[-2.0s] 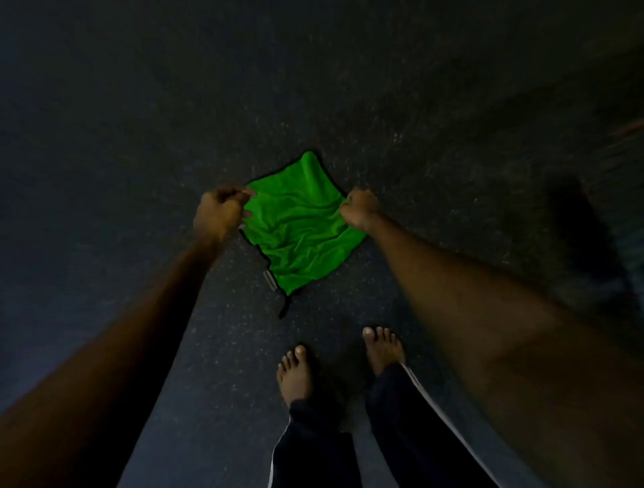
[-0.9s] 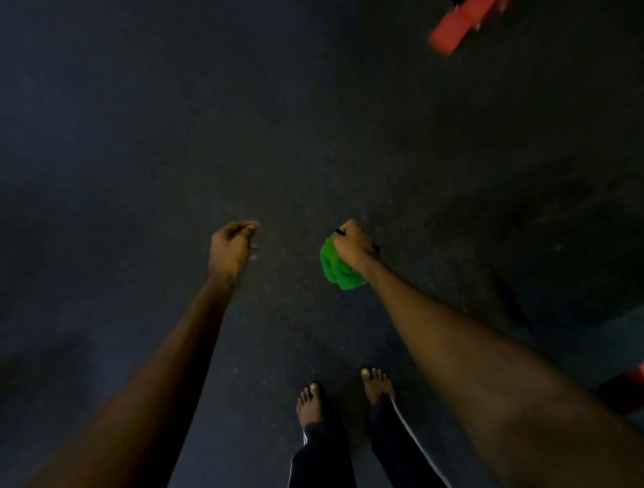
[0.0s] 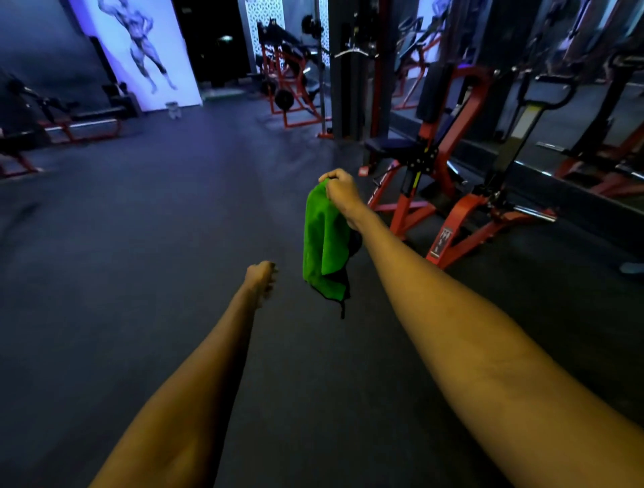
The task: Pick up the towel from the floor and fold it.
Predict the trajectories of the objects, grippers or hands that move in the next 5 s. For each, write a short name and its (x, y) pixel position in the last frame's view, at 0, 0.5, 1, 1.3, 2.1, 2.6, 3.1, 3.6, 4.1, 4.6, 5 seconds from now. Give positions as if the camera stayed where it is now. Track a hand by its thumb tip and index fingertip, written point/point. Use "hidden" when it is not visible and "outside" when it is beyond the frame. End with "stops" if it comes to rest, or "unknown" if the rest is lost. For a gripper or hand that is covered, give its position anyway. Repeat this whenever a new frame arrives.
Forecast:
green towel with black trim: (326, 241) (333, 232) (357, 251) (378, 255) (368, 239) (360, 251) (369, 248) (369, 250) (360, 230) (366, 233) (352, 223)
left hand: (274, 266)/(279, 275) (292, 232)/(297, 244) (301, 243)/(306, 257) (312, 264)/(319, 269) (308, 222)/(313, 213) (304, 199)/(295, 211) (316, 217)/(304, 221) (358, 198)/(354, 209) (350, 204)/(354, 191) (354, 247)/(360, 236) (339, 202)/(343, 205)
right hand: (329, 190)/(319, 182) (347, 166)/(361, 173) (395, 197)/(389, 184) (400, 203)/(387, 193) (422, 205)/(415, 199) (410, 216)/(416, 209) (420, 217)/(428, 217) (372, 196)/(381, 202) (379, 213)/(385, 191) (370, 211)/(377, 198) (363, 218)/(360, 221)

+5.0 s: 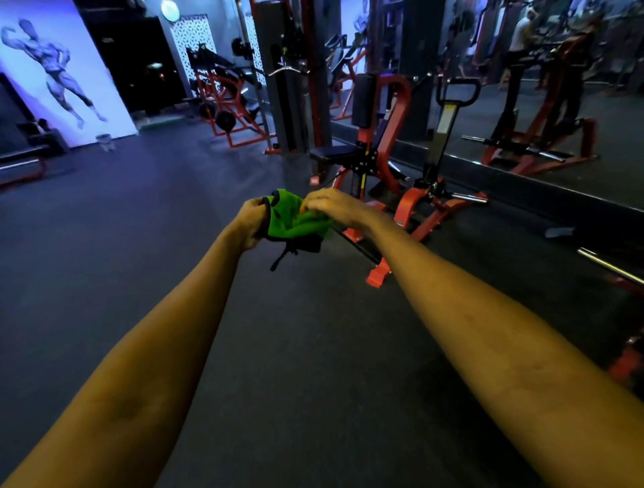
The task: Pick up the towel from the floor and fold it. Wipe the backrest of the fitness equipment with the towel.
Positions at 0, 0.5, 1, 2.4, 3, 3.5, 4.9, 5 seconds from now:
green towel with black trim: (296, 221) (305, 235) (339, 207) (341, 138) (351, 117) (356, 110) (359, 87) (360, 87)
left hand: (283, 205)/(287, 208) (269, 208)/(282, 199) (275, 204)/(285, 192) (293, 141)/(300, 134) (308, 118)/(314, 115) (319, 104)/(324, 102) (357, 80)/(364, 75) (358, 79)/(364, 75)
right hand: (306, 216)/(305, 220) (300, 233)/(310, 226) (343, 203)/(351, 191) (341, 132)/(345, 130) (349, 111)/(358, 110) (353, 101)/(362, 103) (355, 94)/(361, 87) (356, 93)/(361, 86)

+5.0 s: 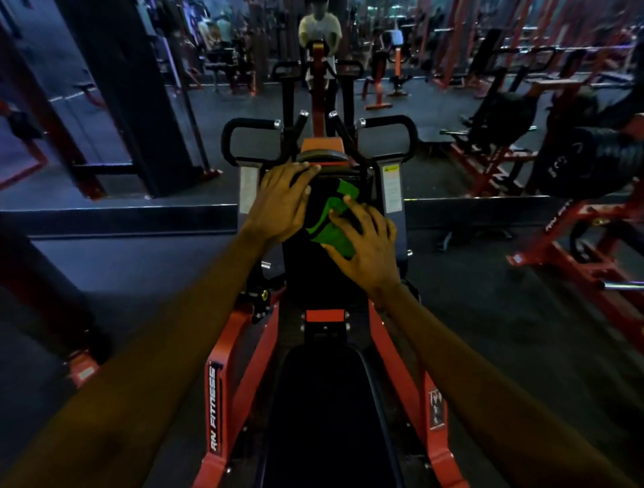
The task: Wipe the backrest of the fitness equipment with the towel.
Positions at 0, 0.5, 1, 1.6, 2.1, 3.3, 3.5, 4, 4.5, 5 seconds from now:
green towel with black trim: (332, 216) (332, 207) (344, 196) (349, 194) (349, 188) (360, 228) (361, 250) (365, 264) (361, 252) (364, 251)
left hand: (305, 189)/(313, 168) (306, 194)/(310, 167) (308, 192)/(308, 165) (309, 189)/(307, 165) (310, 188)/(306, 165) (332, 181)/(331, 161) (346, 183)/(345, 161) stops
right hand: (327, 241)/(336, 210) (328, 224)/(342, 189) (337, 207)/(356, 174) (338, 203)/(360, 173) (338, 196)/(362, 169) (351, 235)/(374, 211) (352, 250)/(372, 227) (360, 265)/(374, 244) (355, 258)/(372, 232) (357, 257)/(374, 231)

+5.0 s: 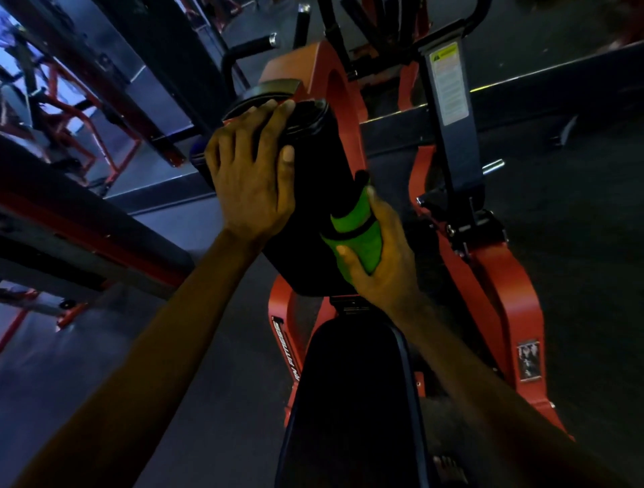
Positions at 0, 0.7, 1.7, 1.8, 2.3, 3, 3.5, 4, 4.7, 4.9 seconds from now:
green towel with black trim: (357, 231) (336, 268) (367, 283) (361, 274) (364, 280) (342, 265) (321, 286) (316, 280) (322, 264) (323, 283)
left hand: (283, 143)/(279, 104) (309, 169)/(313, 118) (309, 172)/(312, 120) (310, 171)/(312, 119) (310, 171)/(313, 120) (312, 171)/(315, 119) (285, 163)/(299, 121) (285, 169)/(299, 125) (274, 169)/(294, 129) (270, 169)/(292, 127)
right hand: (345, 243)/(372, 196) (324, 280)/(332, 243) (365, 275)/(379, 240) (367, 263)/(381, 232) (369, 266)/(382, 237) (338, 261)/(363, 221) (317, 297)/(320, 259) (318, 277)/(333, 244) (324, 256)/(355, 230) (325, 274)/(358, 249)

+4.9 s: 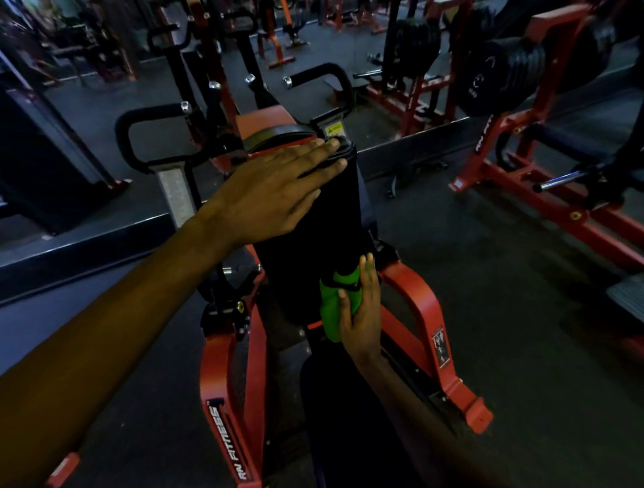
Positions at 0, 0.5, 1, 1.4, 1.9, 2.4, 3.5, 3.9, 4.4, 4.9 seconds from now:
green towel with black trim: (340, 293) (329, 283) (305, 286) (298, 280) (272, 291) (306, 292) (324, 168) (328, 161) (293, 157) (300, 157)
left hand: (317, 186)/(336, 152) (302, 188)/(325, 155) (299, 190)/(323, 159) (293, 190)/(321, 163) (289, 187)/(322, 164) (297, 183)/(324, 160) (274, 194)/(275, 151) (266, 221)/(250, 177) (279, 251)/(267, 214) (288, 254)/(278, 214)
right hand: (345, 282)/(362, 256) (323, 282)/(346, 246) (307, 282)/(322, 245) (293, 277)/(323, 248) (272, 290)/(287, 253) (311, 283)/(331, 249) (326, 156)/(351, 124) (326, 137)/(344, 108) (278, 141)/(291, 125) (285, 137)/(289, 121)

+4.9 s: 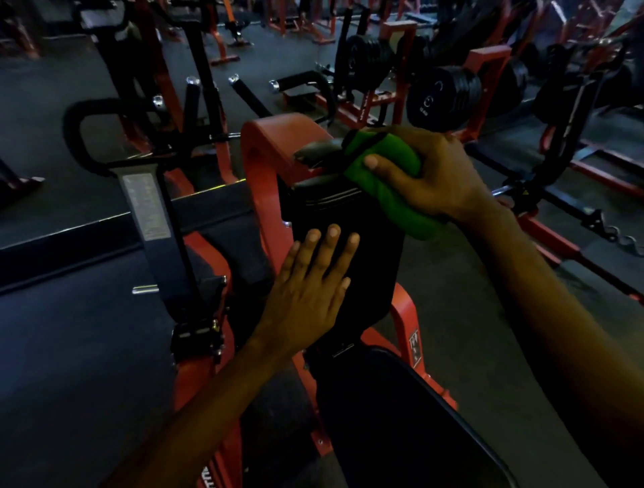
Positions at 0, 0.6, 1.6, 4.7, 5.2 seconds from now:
green towel with black trim: (380, 176) (336, 196) (330, 217) hidden (325, 317)
left hand: (343, 275)/(344, 234) (360, 287)/(342, 248) (364, 289)/(340, 257) unknown
right hand: (370, 155)/(366, 137) (318, 210)/(290, 170) (333, 236)/(280, 190) unknown

